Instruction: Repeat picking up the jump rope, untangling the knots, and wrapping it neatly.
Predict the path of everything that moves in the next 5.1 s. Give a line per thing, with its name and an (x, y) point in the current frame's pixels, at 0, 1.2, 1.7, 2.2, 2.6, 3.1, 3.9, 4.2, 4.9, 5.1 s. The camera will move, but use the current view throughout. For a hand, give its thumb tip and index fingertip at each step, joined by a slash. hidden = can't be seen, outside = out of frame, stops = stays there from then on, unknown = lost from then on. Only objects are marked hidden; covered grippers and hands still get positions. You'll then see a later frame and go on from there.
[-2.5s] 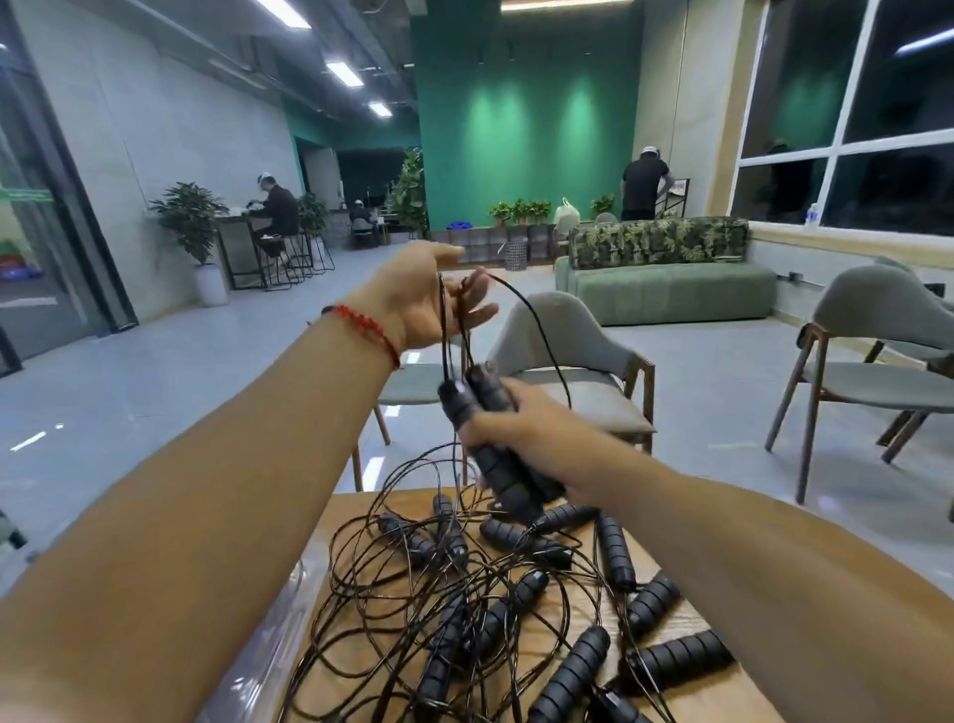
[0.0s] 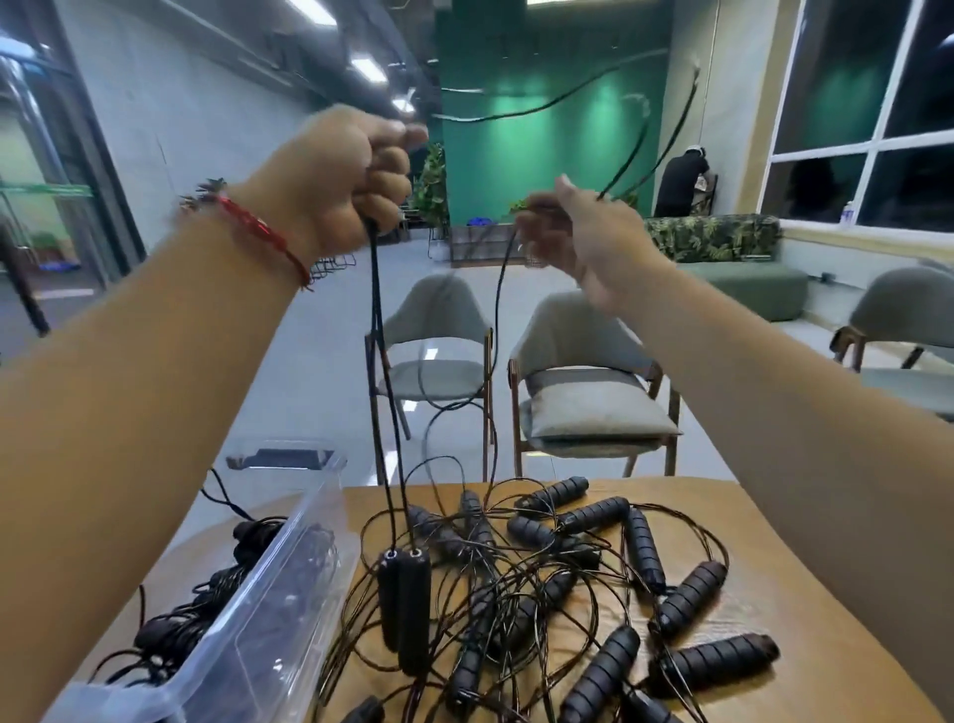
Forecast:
black jump rope with foam handles: (402, 574) (456, 430) (503, 482) (496, 525) (498, 461) (496, 509) (481, 527) (459, 526) (478, 525) (499, 534)
left hand: (409, 139)/(427, 142) (431, 289)/(430, 288) (404, 527)/(435, 506) (460, 687)/(494, 549) (455, 448)/(458, 408) (470, 399)/(482, 397) (482, 317)/(492, 332) (490, 334)/(506, 350) (441, 378)/(447, 349) (500, 390)/(513, 305)
right hand: (557, 189)/(532, 214) (553, 204)/(538, 216) (604, 170)/(578, 180) (585, 168)/(570, 172) (571, 195)/(550, 192) (619, 350)/(567, 303) (556, 414)/(520, 413) (489, 495)/(485, 473) (482, 326)/(472, 324) (476, 245)/(474, 241)

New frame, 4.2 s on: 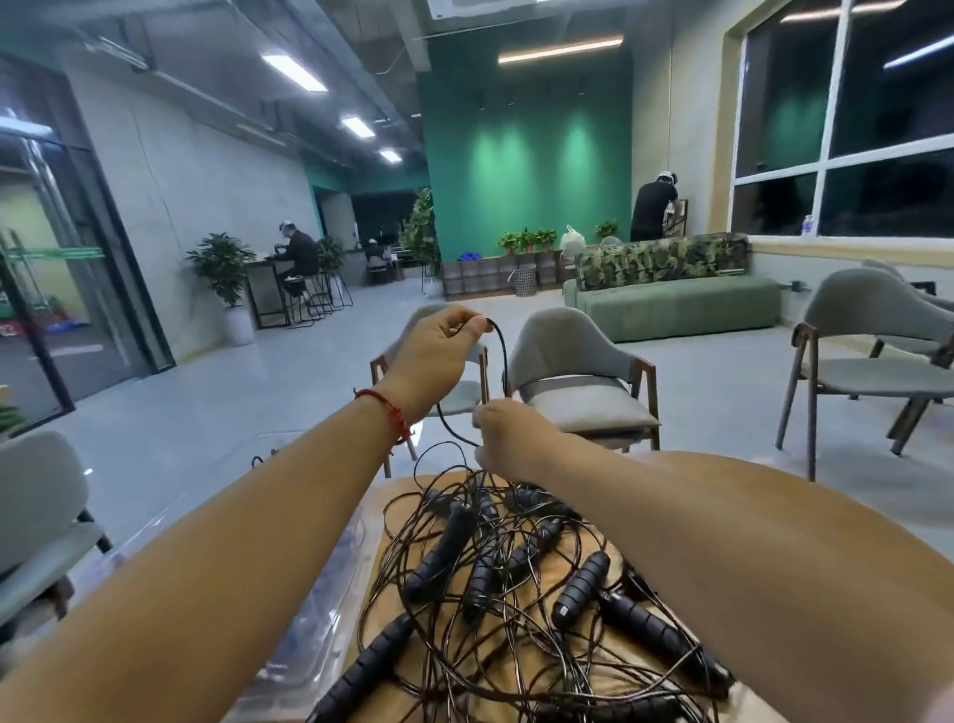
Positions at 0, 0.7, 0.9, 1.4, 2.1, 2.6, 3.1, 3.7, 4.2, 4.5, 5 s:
black jump rope with foam handles: (465, 462) (478, 455) (490, 438) (475, 427) (492, 403) (515, 383) (514, 381) (500, 420) (463, 442) (451, 433) (457, 432)
left hand: (478, 319)/(490, 330) (445, 358)/(448, 340) (485, 349)/(490, 294) (440, 258)/(488, 297) (475, 286)/(455, 247) (524, 367)/(507, 336) (508, 353)/(511, 352) (491, 351)/(492, 355) (402, 322)/(403, 331) (439, 304)/(440, 317) (437, 276)/(430, 272)
right hand: (486, 442)/(483, 431) (471, 308)/(464, 306) (463, 254)/(462, 252) (510, 199)/(503, 226) (473, 275)/(465, 298) (502, 220)/(484, 231) (505, 228)/(489, 243) (498, 338)/(489, 353) (571, 305)/(563, 318) (488, 461)/(482, 429) (459, 412)/(455, 411)

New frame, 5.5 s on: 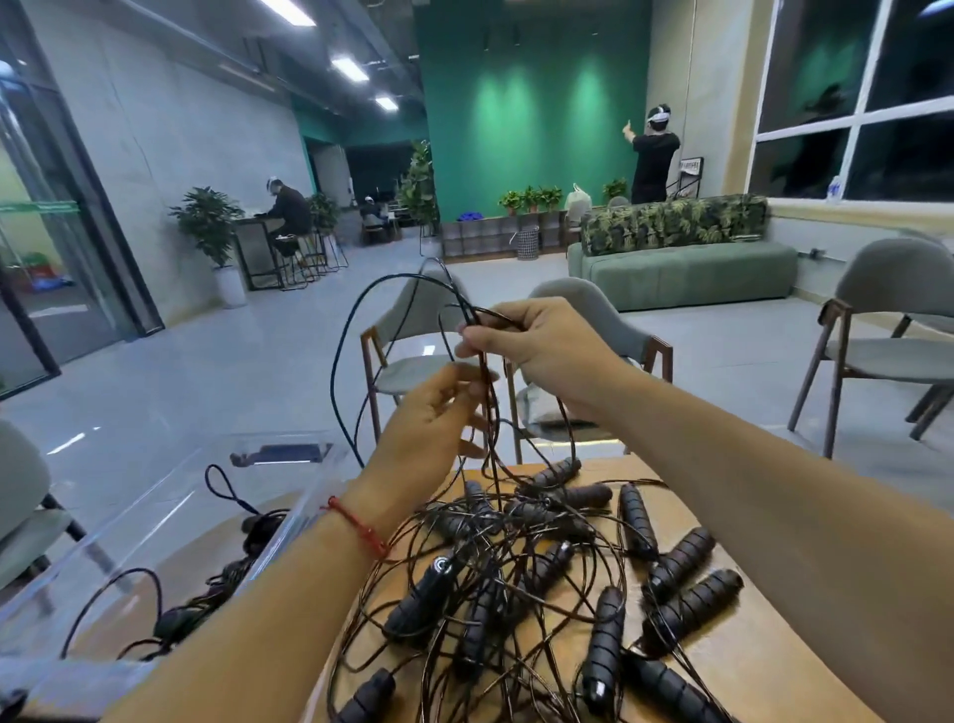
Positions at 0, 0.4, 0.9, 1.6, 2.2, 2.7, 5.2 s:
black jump rope with foam handles: (484, 425) (481, 421) (455, 425) (435, 439) (484, 430) (493, 430) (459, 554)
left hand: (477, 384)/(496, 379) (479, 353)/(500, 357) (392, 303)/(409, 319) (379, 147)/(409, 159) (436, 350)/(458, 355) (498, 429)/(502, 436) (423, 201)/(439, 211)
right hand: (469, 334)/(466, 340) (476, 321)/(468, 324) (516, 397)/(517, 414) (460, 367)/(451, 337) (469, 265)/(456, 293) (503, 241)/(485, 264) (514, 438)/(517, 365)

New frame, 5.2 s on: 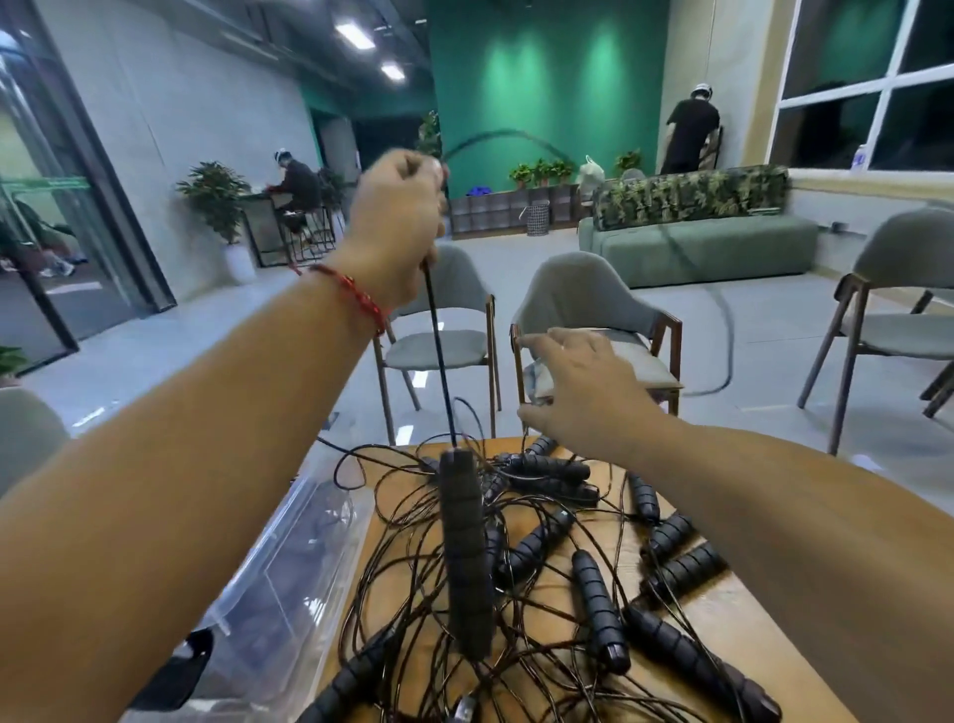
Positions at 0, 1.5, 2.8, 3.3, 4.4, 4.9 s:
black jump rope with foam handles: (462, 514) (523, 640) outside outside outside outside
left hand: (426, 166)/(443, 176) (408, 320)/(439, 338) outside outside outside outside
right hand: (517, 405)/(521, 334) (497, 535)/(491, 540) outside outside outside outside

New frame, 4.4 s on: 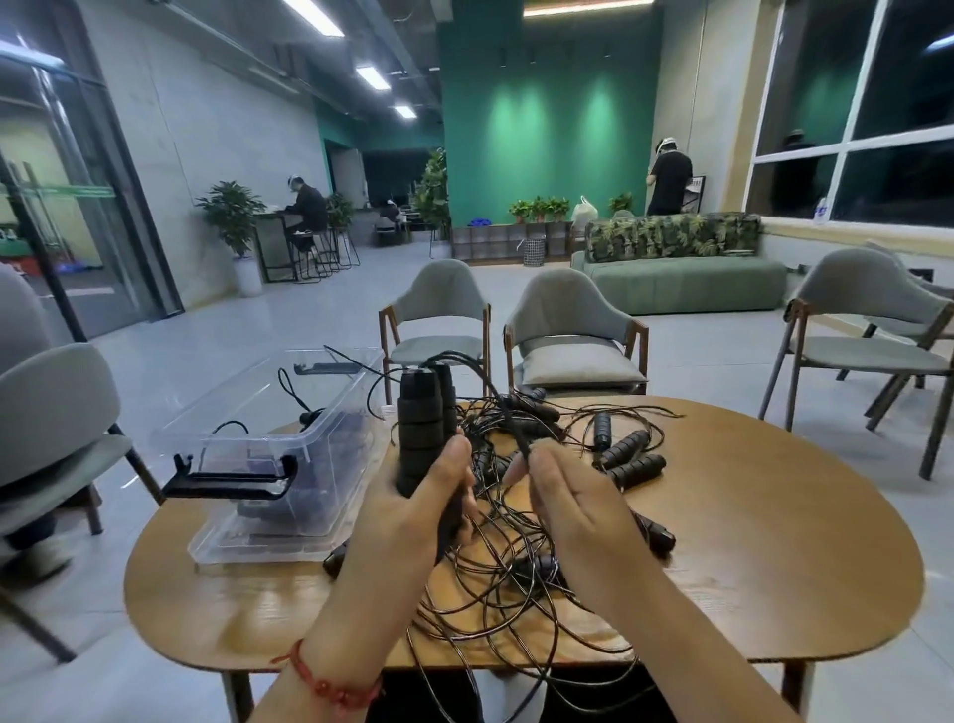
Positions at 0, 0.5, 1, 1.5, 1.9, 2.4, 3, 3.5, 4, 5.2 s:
black jump rope with foam handles: (428, 447) (436, 465) (449, 469) (552, 561) (587, 528) (496, 355) (495, 310) (506, 322) (496, 319) (511, 342)
left hand: (475, 444)/(465, 450) (470, 453)/(471, 451) (442, 456)/(452, 429) (520, 534)/(543, 570) (569, 546)/(560, 496) (486, 365)/(474, 348) (494, 313)/(486, 296) (511, 334)/(497, 317) (497, 350)/(483, 312) (514, 359)/(515, 319)
right hand: (536, 452)/(507, 484) (484, 508)/(499, 578) (505, 521)/(515, 521) (515, 527)/(516, 507) (511, 504)/(514, 482) (505, 374)/(501, 388) (505, 314)/(488, 322) (515, 325)/(497, 339) (501, 323)/(504, 364) (530, 313)/(514, 342)

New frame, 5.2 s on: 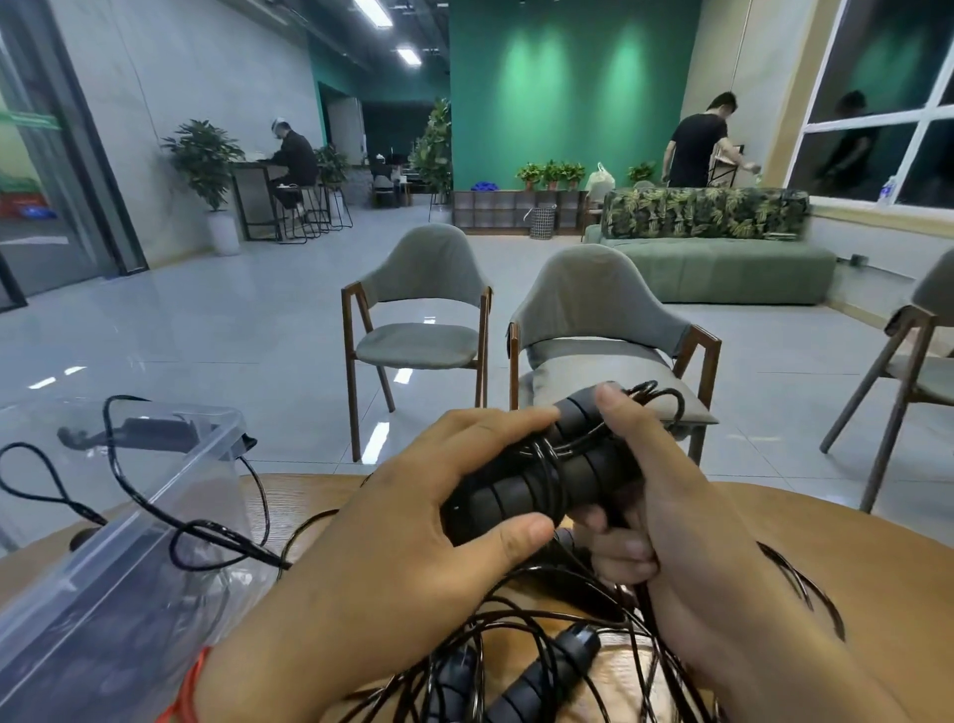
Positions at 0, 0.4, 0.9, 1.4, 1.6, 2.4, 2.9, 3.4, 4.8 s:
black jump rope with foam handles: (544, 465) (545, 461) (535, 419) (525, 419) (506, 412) (560, 428) (541, 445) (539, 436) (531, 452)
left hand: (553, 526)/(565, 404) (568, 515)/(531, 429) (533, 469)/(514, 421) (537, 479)/(495, 372) (524, 479)/(485, 358) (521, 443)/(544, 475) (589, 559)/(512, 423) (537, 482)/(504, 433) (551, 524)/(512, 394)
right hand: (605, 381)/(550, 453) (613, 400)/(566, 443) (583, 392)/(519, 435) (541, 427)/(538, 520) (519, 424)/(512, 514) (556, 434)/(543, 511) (519, 493)/(475, 481) (540, 461)/(540, 517) (524, 469)/(513, 563)

